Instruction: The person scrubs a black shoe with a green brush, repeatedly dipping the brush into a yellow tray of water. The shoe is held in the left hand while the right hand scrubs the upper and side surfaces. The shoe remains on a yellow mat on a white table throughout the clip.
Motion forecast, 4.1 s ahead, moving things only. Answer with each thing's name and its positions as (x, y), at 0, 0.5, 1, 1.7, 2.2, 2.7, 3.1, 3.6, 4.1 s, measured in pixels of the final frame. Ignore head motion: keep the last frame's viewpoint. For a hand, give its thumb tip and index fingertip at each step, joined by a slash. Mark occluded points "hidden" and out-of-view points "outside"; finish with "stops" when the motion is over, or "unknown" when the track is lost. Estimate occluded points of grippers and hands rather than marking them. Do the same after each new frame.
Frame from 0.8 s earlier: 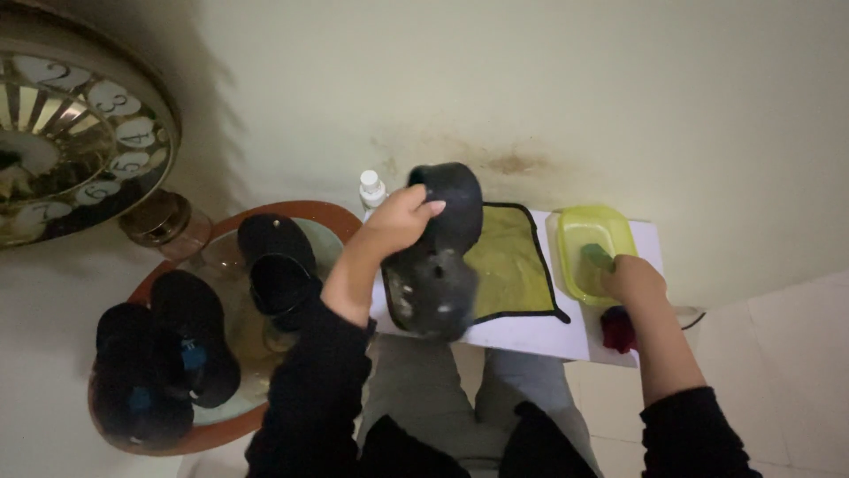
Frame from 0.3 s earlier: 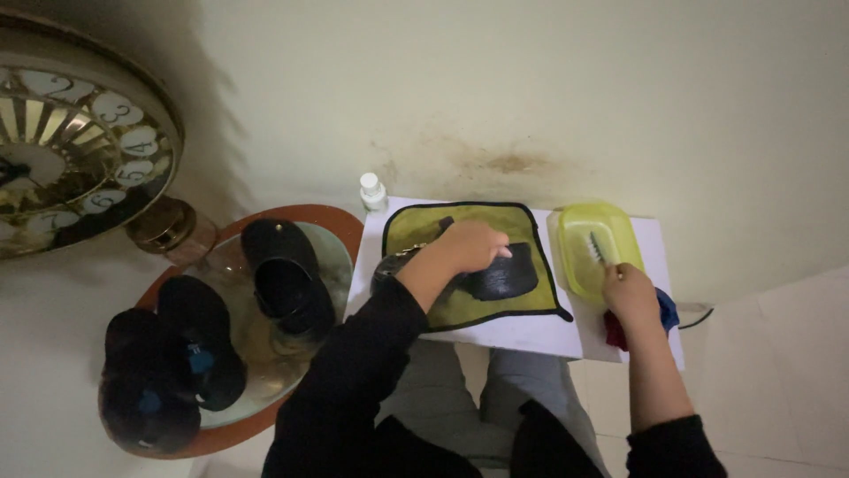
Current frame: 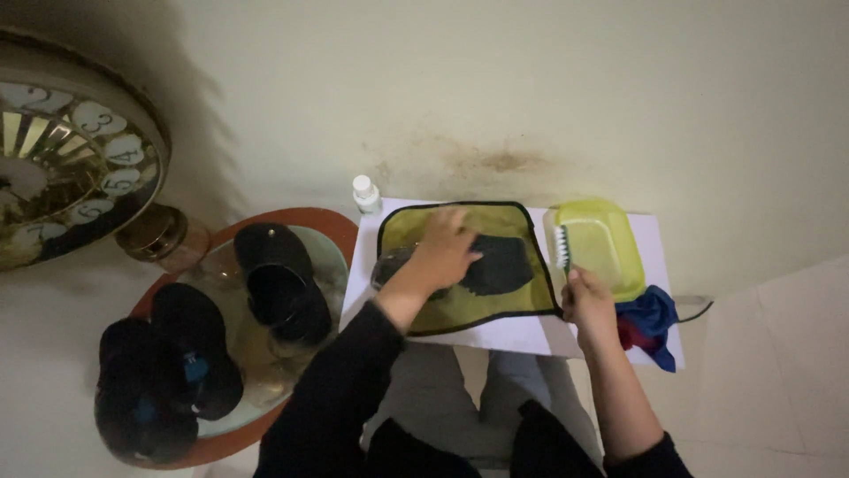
green scrub brush: (564, 252) (489, 269) (530, 244) (532, 248) (494, 281) (541, 253) (532, 249) (494, 289) (545, 255)
left hand: (481, 254)/(474, 231) (447, 273)/(419, 244) (445, 280)/(424, 244) (445, 284)/(423, 247) (446, 288)/(419, 250) stops
right hand: (573, 273)/(564, 269) (503, 297)/(499, 281) (538, 279)/(533, 258) (535, 286)/(532, 270) (511, 321)/(502, 300) (550, 282)/(550, 266) (537, 284)/(536, 268) (509, 324)/(503, 309) (556, 285)/(556, 269)

